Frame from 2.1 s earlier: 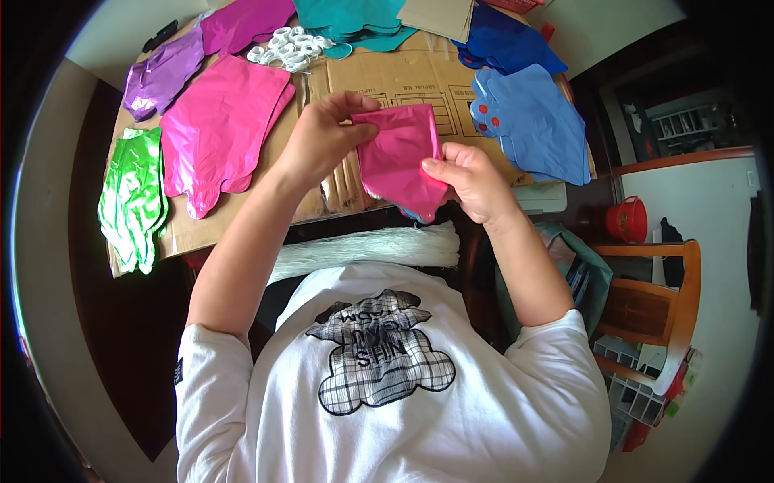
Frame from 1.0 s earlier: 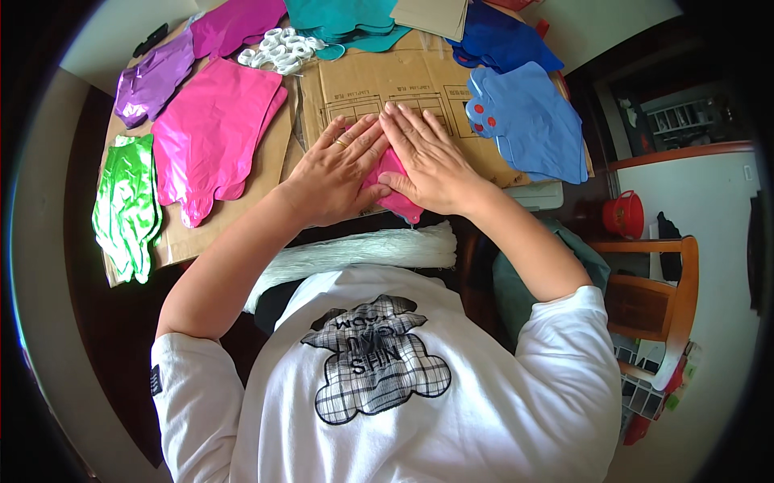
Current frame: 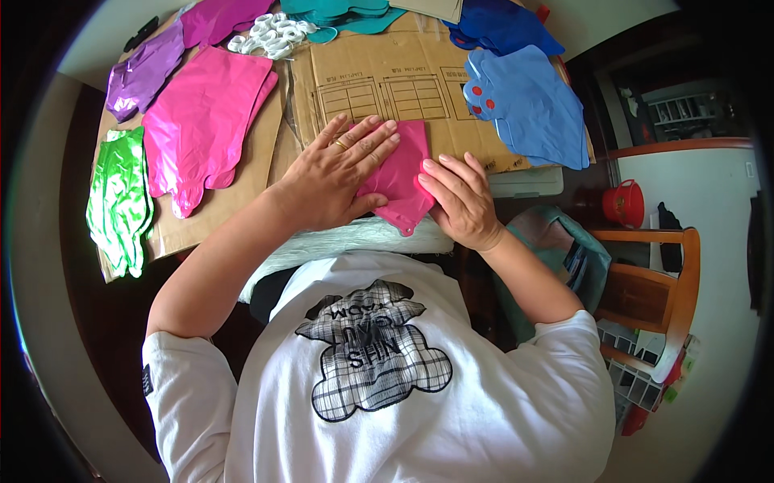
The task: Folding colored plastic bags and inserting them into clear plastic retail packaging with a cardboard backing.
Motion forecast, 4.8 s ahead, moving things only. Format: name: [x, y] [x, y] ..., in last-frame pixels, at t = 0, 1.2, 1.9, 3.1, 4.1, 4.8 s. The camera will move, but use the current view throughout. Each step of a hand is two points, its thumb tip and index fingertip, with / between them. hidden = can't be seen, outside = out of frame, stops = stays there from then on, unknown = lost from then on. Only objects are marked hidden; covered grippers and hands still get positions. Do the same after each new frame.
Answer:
folded pink foil bundle: [397, 171] [389, 181] [404, 225] [390, 205] [366, 172] [359, 183]
left hand: [385, 195]/[395, 135] [352, 160]/[363, 164] [332, 173]/[359, 167] [361, 164]/[364, 179] [357, 186]/[368, 190] [347, 197]/[365, 197]
right hand: [437, 193]/[423, 176] [429, 166]/[431, 189] [460, 175]/[454, 169] [427, 178]/[417, 135] [381, 194]/[369, 131] [369, 232]/[347, 141]

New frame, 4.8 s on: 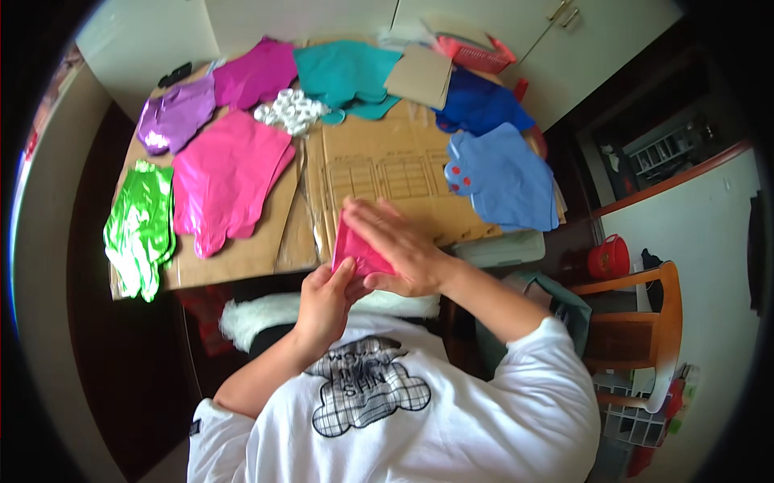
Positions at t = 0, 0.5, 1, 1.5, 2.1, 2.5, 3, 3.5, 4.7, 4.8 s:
folded pink foil bundle: [358, 248] [427, 187] [446, 162] [499, 147] [521, 172] [520, 181] [520, 182] [453, 189] [356, 250] [355, 247]
cardboard backing card with blue barcode flap: [420, 76] [420, 76] [420, 76] [420, 76] [425, 77] [427, 76] [428, 63] [376, 214] [350, 225] [351, 225]
left hand: [347, 258]/[361, 260] [389, 204]/[402, 201] [413, 177]/[424, 175] [405, 93]/[410, 82] [402, 90]/[405, 88] [405, 92]/[417, 83] [412, 69]/[420, 67] [358, 277]/[380, 255] [351, 277]/[359, 270] [349, 276]/[355, 268]
right hand: [364, 286]/[351, 212] [441, 209]/[421, 188] [452, 177]/[442, 160] [500, 158]/[500, 151] [521, 182]/[525, 171] [520, 193]/[523, 177] [519, 193]/[523, 183] [459, 206]/[456, 196] [367, 267]/[365, 264] [367, 267]/[367, 262]

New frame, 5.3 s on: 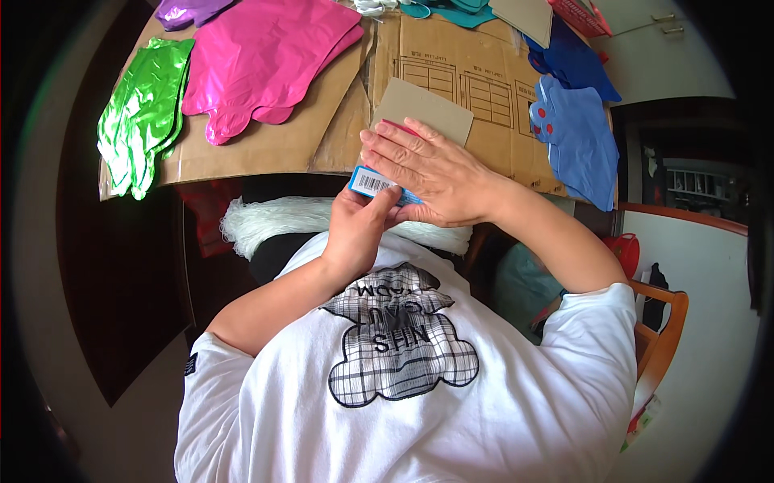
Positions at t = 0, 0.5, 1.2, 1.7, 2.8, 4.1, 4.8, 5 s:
folded pink foil bundle: [405, 151] [385, 165] [381, 155] [380, 155] [409, 163] [403, 183] [401, 174] [400, 173]
cardboard backing card with blue barcode flap: [417, 133] [413, 128] [413, 128] [411, 131] [412, 144] [399, 159] [397, 151] [396, 152]
left hand: [394, 187]/[397, 177] [397, 188]/[405, 178] [371, 168]/[394, 165] [382, 186]/[397, 180] [388, 188]/[400, 186] [381, 197]/[396, 199] stops
right hand: [399, 215]/[367, 157] [401, 210]/[371, 134] [394, 213]/[372, 140] [394, 199]/[370, 140] [380, 21]/[381, 11] [422, 175]/[407, 173] [409, 173]/[406, 165] [410, 172]/[406, 162]

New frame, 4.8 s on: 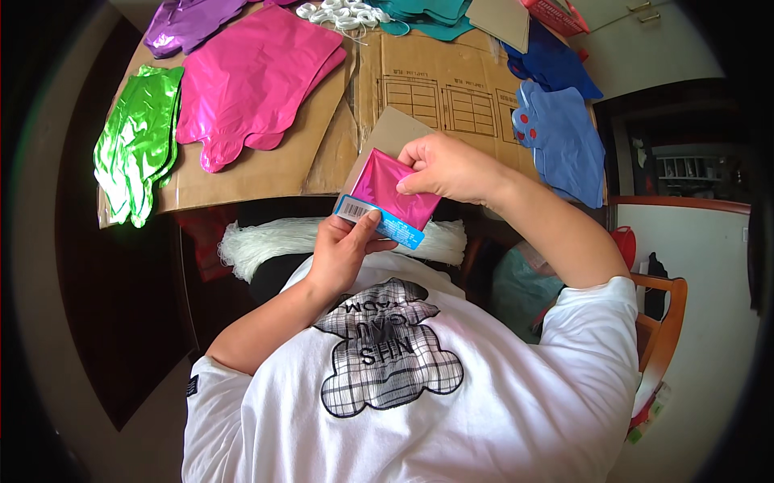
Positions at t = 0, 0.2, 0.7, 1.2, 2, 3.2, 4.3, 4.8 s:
folded pink foil bundle: [392, 191] [391, 190] [391, 187] [382, 189] [385, 188] [385, 192] [355, 225] [383, 214]
cardboard backing card with blue barcode flap: [387, 169] [386, 170] [388, 169] [400, 164] [391, 169] [393, 171] [361, 206] [384, 197]
clear plastic packaging sleeve: hidden hidden hidden hidden hidden outside [407, 112] [407, 112]
left hand: [374, 210]/[388, 214] [373, 211]/[388, 214] [376, 208]/[387, 214] [375, 206]/[384, 208] [371, 211]/[375, 206] [371, 212]/[373, 214] [340, 250]/[346, 246] [370, 240]/[372, 243]
right hand: [399, 189]/[397, 181] [400, 188]/[396, 179] [400, 183]/[400, 164] [407, 198]/[370, 170] [461, 20]/[455, 20] outside [441, 238]/[424, 238] [401, 231]/[393, 231]

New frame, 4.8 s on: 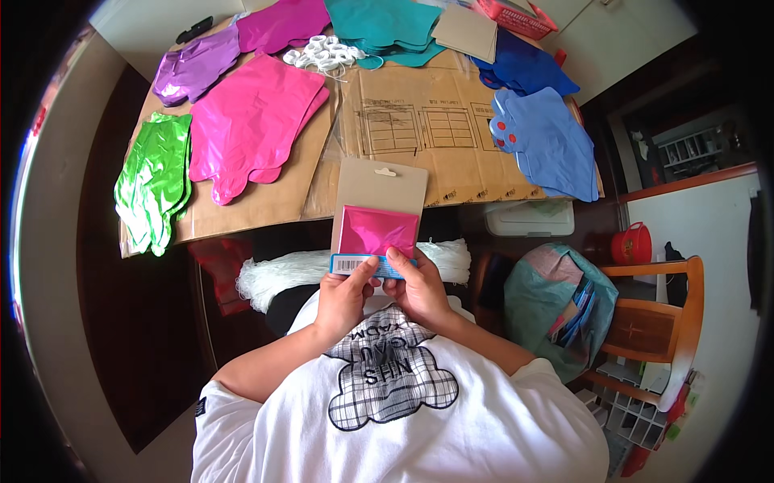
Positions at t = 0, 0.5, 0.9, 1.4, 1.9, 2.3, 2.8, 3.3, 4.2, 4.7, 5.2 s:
folded pink foil bundle: [379, 233] [412, 229] [438, 238] [419, 272] [418, 270] [481, 249] [479, 252] [426, 245] [426, 225] [420, 212] [418, 211]
cardboard backing card with blue barcode flap: [379, 217] [408, 216] [430, 226] [402, 254] [400, 256] [466, 235] [463, 239] [409, 237] [416, 214] [416, 202] [417, 200]
clear plastic packaging sleeve: [369, 127] [369, 127] [369, 127] [369, 127] [369, 127] [369, 127] [369, 127] [369, 142] [383, 139] [385, 140] [389, 133]
left hand: [369, 259]/[372, 262] [380, 281]/[371, 277] [363, 144]/[368, 123] [368, 217]/[372, 201] [342, 159]/[348, 142] [394, 173]/[406, 147] [364, 193]/[359, 182] [364, 155]/[366, 146] [370, 177]/[375, 168] [374, 163]/[394, 138] [373, 179]/[391, 163]
right hand: [396, 247]/[390, 248] [426, 243]/[423, 248] [457, 247]/[455, 249] [442, 275]/[440, 279] [444, 271]/[441, 274] [501, 252]/[491, 251] [499, 255]/[488, 254] [454, 244]/[444, 247] [448, 232]/[445, 236] [438, 224]/[437, 230] [434, 225]/[435, 230]

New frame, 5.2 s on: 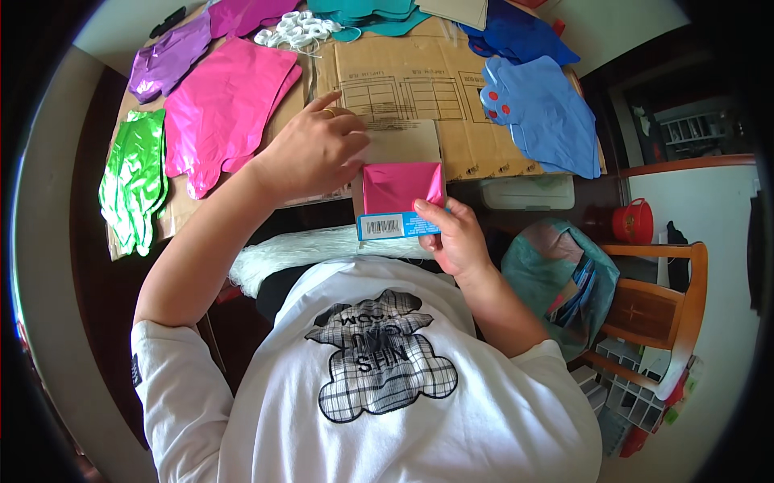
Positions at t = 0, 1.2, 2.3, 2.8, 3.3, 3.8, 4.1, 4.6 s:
folded pink foil bundle: [402, 188] [400, 190] [392, 186] [387, 192] [381, 196] stops
cardboard backing card with blue barcode flap: [400, 176] [398, 177] [388, 175] [385, 180] [377, 185] [382, 181] [376, 185] [377, 186]
left hand: [351, 157]/[369, 139] [368, 168]/[369, 160] [380, 156]/[385, 149] [370, 170]/[375, 157] [368, 173]/[367, 166] [375, 173]/[383, 160] [369, 176]/[367, 169] [380, 173]/[381, 165]
right hand: [420, 203]/[421, 208] [417, 206]/[414, 206] [403, 201]/[402, 201] [401, 204]/[399, 201] [392, 207]/[393, 205] [395, 204]/[395, 200] [390, 205]/[390, 202] [387, 207]/[388, 203]

